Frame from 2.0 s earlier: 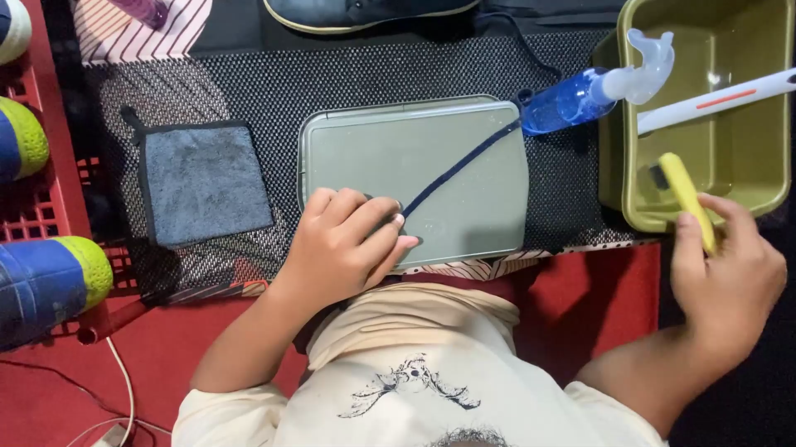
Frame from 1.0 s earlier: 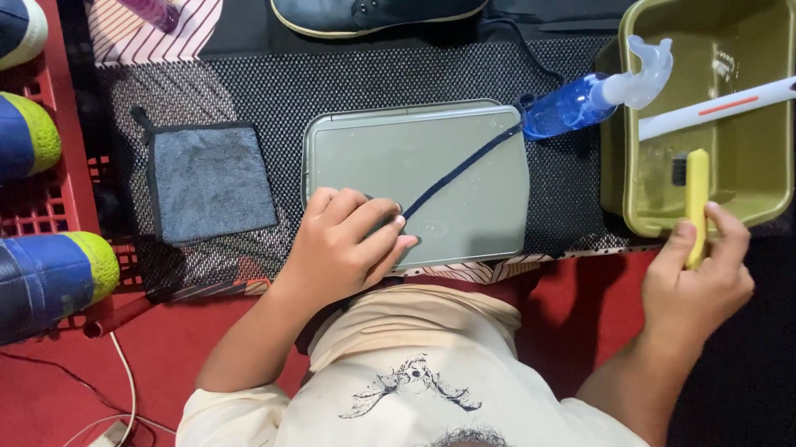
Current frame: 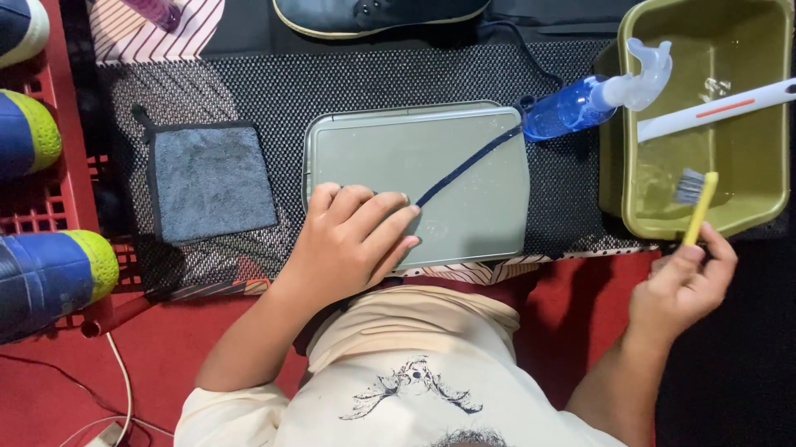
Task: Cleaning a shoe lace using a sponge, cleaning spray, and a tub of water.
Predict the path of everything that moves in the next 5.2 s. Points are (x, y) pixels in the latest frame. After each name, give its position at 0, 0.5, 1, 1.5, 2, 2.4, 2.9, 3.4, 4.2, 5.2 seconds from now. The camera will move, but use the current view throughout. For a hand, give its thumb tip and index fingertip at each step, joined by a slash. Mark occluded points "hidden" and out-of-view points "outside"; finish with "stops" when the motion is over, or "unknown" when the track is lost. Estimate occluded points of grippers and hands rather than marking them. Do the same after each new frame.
yellow scrub brush: (699, 214) (476, 207) (487, 176) (461, 195) (451, 218) (478, 186) (450, 221) (520, 149) (446, 220) (456, 220)
navy shoelace: (463, 168) (469, 160) (446, 167) (458, 154) (459, 154) (434, 183) (456, 158) (447, 166) (453, 163) (460, 164)
left hand: (417, 235)/(410, 212) (421, 242)/(420, 204) (418, 249)/(408, 211) (417, 247)/(410, 209) (419, 245)/(411, 213) (420, 247)/(396, 231) (420, 250)/(388, 244) (420, 257)/(381, 252) (412, 269)/(372, 263) (407, 229)/(416, 222)
right hand: (696, 246)/(701, 228) (505, 240)/(498, 209) (503, 215)/(482, 185) (483, 226)/(467, 199) (487, 228)/(470, 210) (496, 221)/(478, 195) (486, 232)/(465, 209) (528, 199)/(516, 161) (491, 231)/(466, 210) (486, 234)/(473, 212)

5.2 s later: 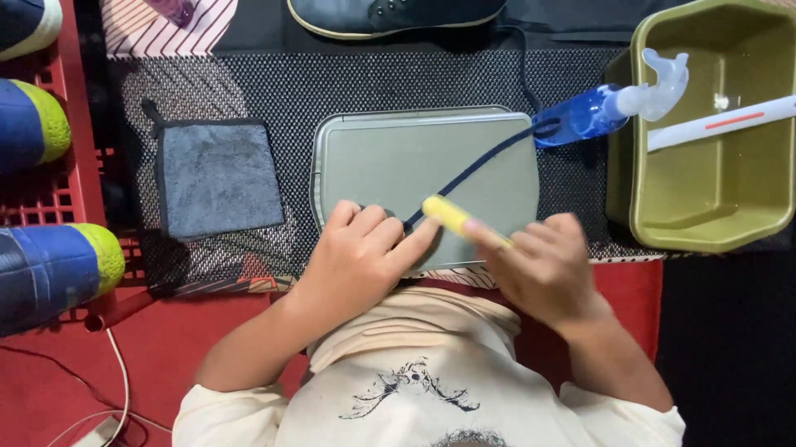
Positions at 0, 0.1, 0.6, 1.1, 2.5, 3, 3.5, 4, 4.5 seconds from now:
yellow scrub brush: (464, 226) (522, 160) (473, 211) (546, 181) (450, 224) (511, 154) (537, 147) (555, 173) (506, 187)
navy shoelace: (470, 170) (461, 170) (468, 168) (462, 173) (464, 163) (451, 171) (454, 177) (453, 172) (465, 182)
left hand: (416, 234)/(425, 227) (410, 233)/(422, 225) (412, 223)/(408, 218) (406, 207)/(396, 215) (405, 214)/(391, 227) (401, 220)/(385, 236) (396, 232)/(373, 251) (408, 250)/(378, 259) (456, 239)/(455, 214)
right hand: (493, 241)/(480, 218) (528, 206)/(522, 183) (521, 225)/(496, 202) (558, 229)/(558, 185) (483, 247)/(463, 218) (522, 196)/(510, 171) (547, 186)/(546, 154) (565, 219)/(574, 184) (524, 222)/(519, 192)

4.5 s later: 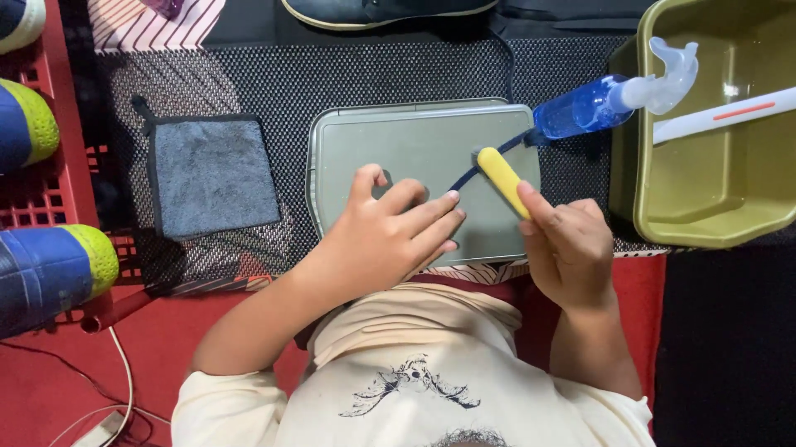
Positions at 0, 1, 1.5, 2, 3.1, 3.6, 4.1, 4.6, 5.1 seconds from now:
yellow scrub brush: (507, 184) (532, 142) (461, 215) (540, 138) (481, 189) (480, 191) (480, 188) (500, 160) (489, 185)
navy shoelace: (465, 179) (460, 165) (460, 161) (456, 165) (427, 195) (431, 182) (433, 183) (446, 174) (476, 140)
left hand: (455, 238)/(455, 213) (432, 273)/(421, 231) (426, 271)/(411, 236) (423, 273)/(414, 237) (448, 150)/(419, 164) (472, 44)/(480, 50) (472, 36)/(504, 3) (424, 221)/(418, 218) (464, 191)/(434, 187)
right hand: (526, 220)/(521, 188) (538, 185)/(535, 158) (503, 227)/(478, 206) (549, 191)/(533, 154) (504, 219)/(490, 189) (504, 216)/(488, 190) (504, 218)/(491, 189) (529, 194)/(513, 153) (512, 212)/(499, 183)

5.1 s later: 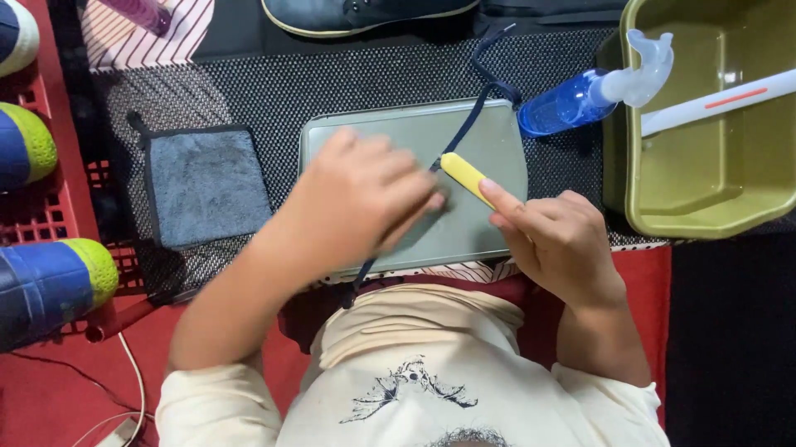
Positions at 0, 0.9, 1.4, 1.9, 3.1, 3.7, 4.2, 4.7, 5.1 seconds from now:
yellow scrub brush: (476, 185) (475, 188) (469, 195) (469, 193) (688, 196) (685, 200) (712, 214) (720, 216) (457, 222)
navy shoelace: (455, 142) (427, 173) (437, 160) (448, 146) (463, 149) stops
left hand: (447, 192)/(417, 190) (551, 37)/(558, 38) unknown
right hand: (500, 211)/(485, 182) (500, 216)/(480, 188) (493, 219)/(474, 192) (498, 216)/(476, 190) (699, 223)/(713, 211) (699, 215)/(712, 212) (712, 231)/(721, 225) (719, 255)/(723, 241) (485, 242)/(476, 219)

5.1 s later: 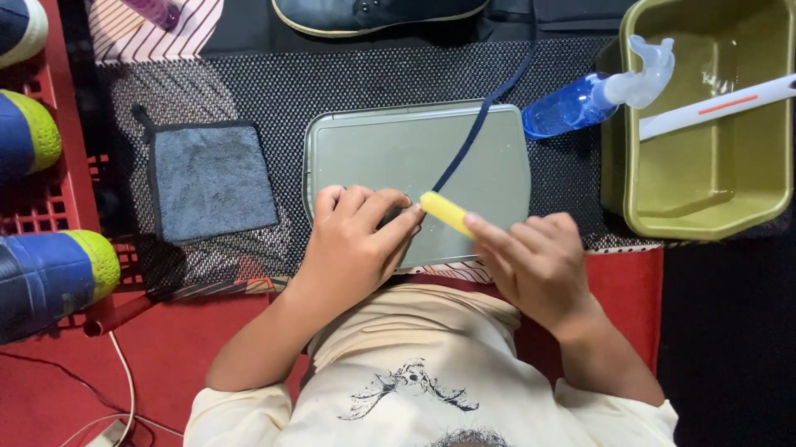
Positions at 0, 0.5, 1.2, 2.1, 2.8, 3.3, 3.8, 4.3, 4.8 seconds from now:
yellow scrub brush: (460, 221) (471, 205) (479, 216) (479, 216) (479, 216) (479, 216) (479, 216) (490, 204) (475, 209)
blue spray bottle: (581, 102) (581, 102) (581, 102) (559, 195) (554, 182) (592, 145) (588, 154) stops
right hand: (487, 241)/(478, 219) (493, 219)/(499, 211) (543, 217)/(557, 197) (546, 201)/(520, 172) (539, 185)/(518, 152) (583, 115)/(646, 77) (587, 195)/(662, 163) (528, 233)/(500, 211) (520, 226)/(492, 201)

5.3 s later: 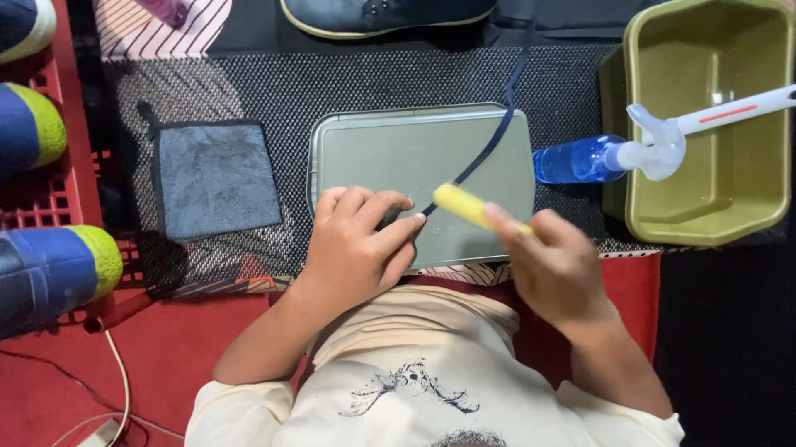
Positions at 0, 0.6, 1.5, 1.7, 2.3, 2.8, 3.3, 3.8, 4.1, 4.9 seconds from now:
yellow scrub brush: (478, 212) (478, 196) (513, 175) (512, 169) (512, 172) (487, 194) (480, 213) (525, 154) (533, 153) (476, 207)
navy shoelace: (485, 153) (479, 153) (459, 172) (456, 170) (457, 173) (441, 194) (464, 170) (456, 176) (460, 179) (481, 149)
left hand: (406, 230)/(417, 224) (406, 230)/(419, 221) (404, 226)/(415, 221) (404, 228)/(406, 230) (409, 237)/(397, 252) (404, 240)/(395, 250) (400, 236)/(387, 247) (401, 247)/(385, 262) (402, 248)/(384, 265) (434, 217)/(439, 202)
right hand: (525, 226)/(497, 199) (510, 222)/(488, 198) (530, 219)/(511, 191) (531, 219)/(503, 190) (526, 218)/(501, 187) (514, 228)/(491, 204) (518, 236)/(492, 207) (540, 204)/(520, 169) (545, 204)/(527, 168) (513, 236)/(492, 199)

